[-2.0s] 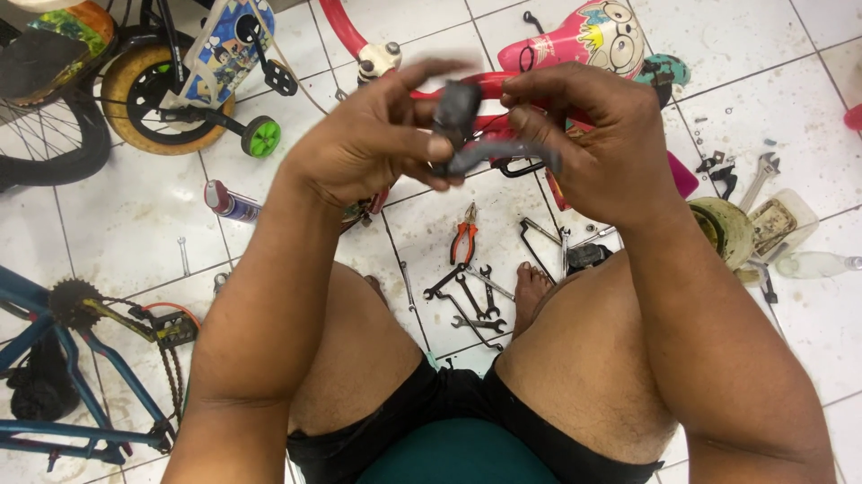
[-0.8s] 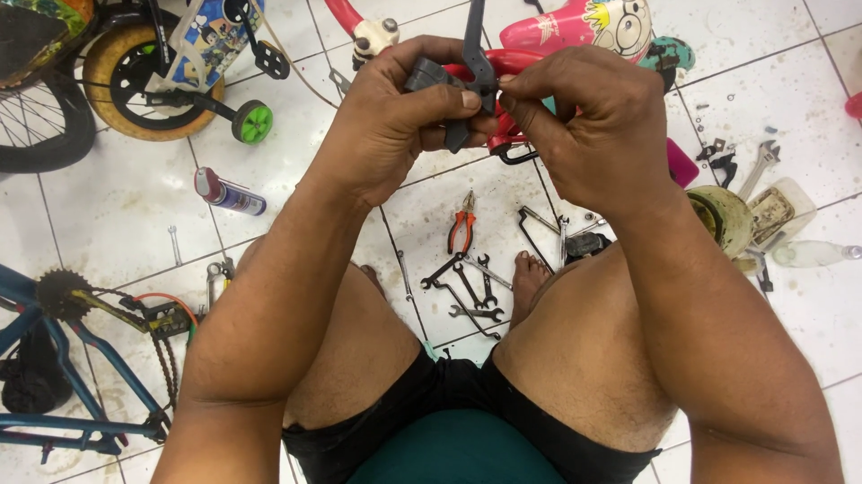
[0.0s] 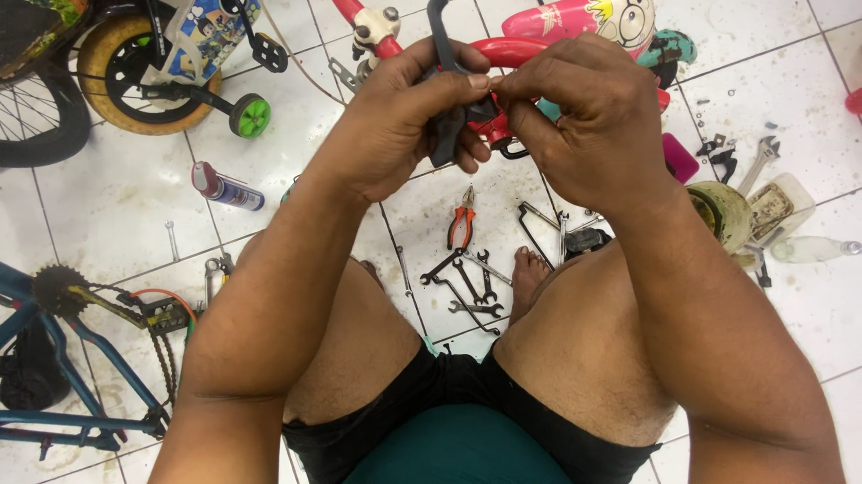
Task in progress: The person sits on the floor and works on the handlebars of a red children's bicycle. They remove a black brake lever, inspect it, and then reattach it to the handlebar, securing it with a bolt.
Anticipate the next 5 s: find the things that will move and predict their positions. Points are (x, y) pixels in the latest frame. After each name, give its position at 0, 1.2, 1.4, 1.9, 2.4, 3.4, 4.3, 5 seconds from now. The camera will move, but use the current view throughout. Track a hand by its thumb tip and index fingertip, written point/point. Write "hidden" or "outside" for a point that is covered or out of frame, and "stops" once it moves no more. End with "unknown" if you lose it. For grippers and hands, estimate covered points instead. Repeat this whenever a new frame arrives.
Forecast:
black brake lever: (453, 94) (459, 85) (457, 83) (474, 101) (457, 83) (454, 74) (454, 77) (463, 70)
small metal spring: (493, 85) (505, 110) (504, 108) hidden hidden (511, 82) (504, 87) (508, 76)
left hand: (487, 82)/(482, 70) (493, 125)/(470, 67) (491, 123)/(469, 66) (485, 83)/(483, 76) (476, 68)/(463, 63) (497, 85)/(478, 53) (495, 80)/(471, 63) (490, 79)/(479, 52)
right hand: (516, 90)/(500, 89) (506, 108)/(520, 101) (504, 108)/(515, 100) (504, 107)/(516, 106) (502, 109)/(522, 114) (516, 74)/(533, 99) (488, 99)/(510, 85) (505, 81)/(518, 85)

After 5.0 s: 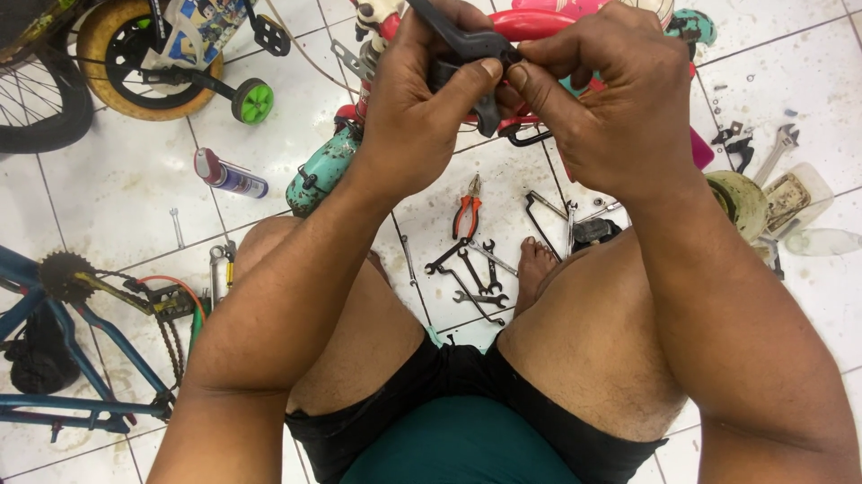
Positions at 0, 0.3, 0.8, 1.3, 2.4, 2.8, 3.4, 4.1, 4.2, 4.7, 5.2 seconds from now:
black brake lever: (466, 51) (466, 52) (468, 56) (473, 58) (464, 65) (462, 68) (473, 80) (472, 91) (469, 86) (469, 70) (461, 65)
left hand: (496, 61)/(484, 31) (494, 65)/(480, 37) (496, 67)/(479, 43) (505, 70)/(492, 48) (506, 73)/(492, 59) (508, 81)/(490, 62) (517, 101)/(498, 78) (522, 115)/(499, 83) (522, 110)/(495, 79) (517, 85)/(494, 68) (515, 84)/(487, 67)
right hand: (512, 64)/(525, 68) (512, 64)/(525, 67) (522, 57)/(537, 78) (513, 59)/(530, 79) (495, 99)/(515, 74) (515, 85)/(529, 77) (517, 93)/(541, 94) (518, 95)/(537, 107) (516, 92)/(537, 104) (516, 84)/(527, 105) (515, 88)/(525, 107)

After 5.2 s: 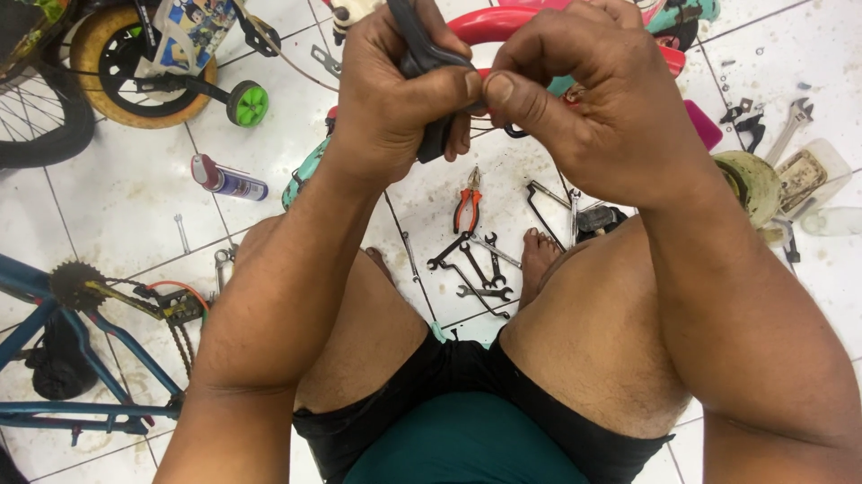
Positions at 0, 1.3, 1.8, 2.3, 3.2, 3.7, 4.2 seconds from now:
black brake lever: (428, 59) (440, 73) (427, 58) (426, 55) (416, 35) (416, 25) (443, 26)
left hand: (487, 76)/(456, 60) (489, 105)/(460, 55) (476, 82)/(449, 40) (480, 84)/(452, 36) (466, 38)/(434, 8) (443, 15)/(435, 4) outside
right hand: (486, 80)/(499, 99) (497, 83)/(494, 22) (489, 82)/(506, 78) (494, 97)/(512, 64) (465, 77)/(487, 71) (489, 79)/(491, 42) (445, 116)/(492, 45)

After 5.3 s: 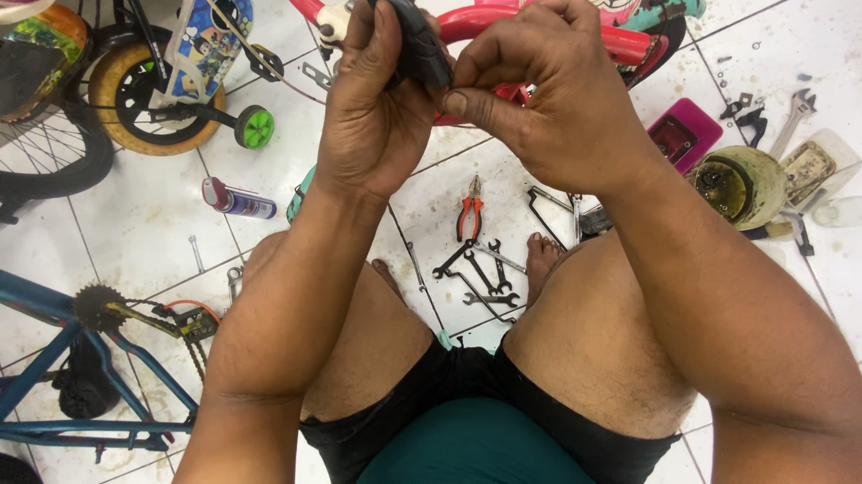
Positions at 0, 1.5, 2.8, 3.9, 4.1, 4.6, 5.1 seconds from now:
black brake lever: (419, 51) (417, 58) (422, 66) (473, 54) (482, 43) (589, 35) (641, 63)
red children's bicycle: (501, 94) (501, 94) (501, 94) (501, 94) (470, 99) (483, 80) (488, 78)
left hand: (386, 16)/(397, 22) (440, 35)/(422, 81) (420, 37)/(433, 60) (466, 117)/(430, 1) (534, 149)/outside (540, 114)/outside outside
right hand: (440, 110)/(462, 87) (431, 114)/(457, 93) (443, 120)/(461, 110) (495, 63)/(487, 36) (511, 56)/(505, 15) (582, 59)/(622, 25) (623, 76)/(652, 83)

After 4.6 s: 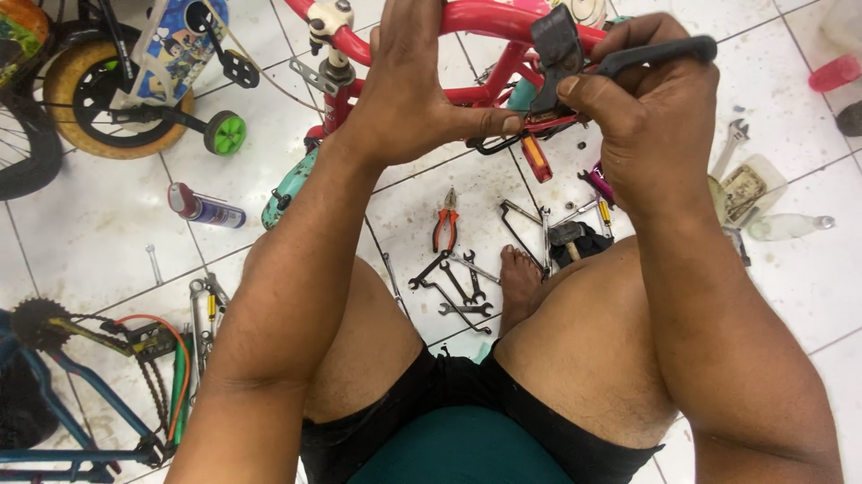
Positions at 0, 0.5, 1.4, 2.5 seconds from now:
black brake lever: (571, 62) (614, 89) (608, 64) (608, 72)
left hand: (525, 130)/outside (519, 27)/outside outside outside
right hand: (564, 83)/(600, 55) (599, 100)/(623, 107) (605, 85)/(615, 39) (606, 84)/(586, 73)

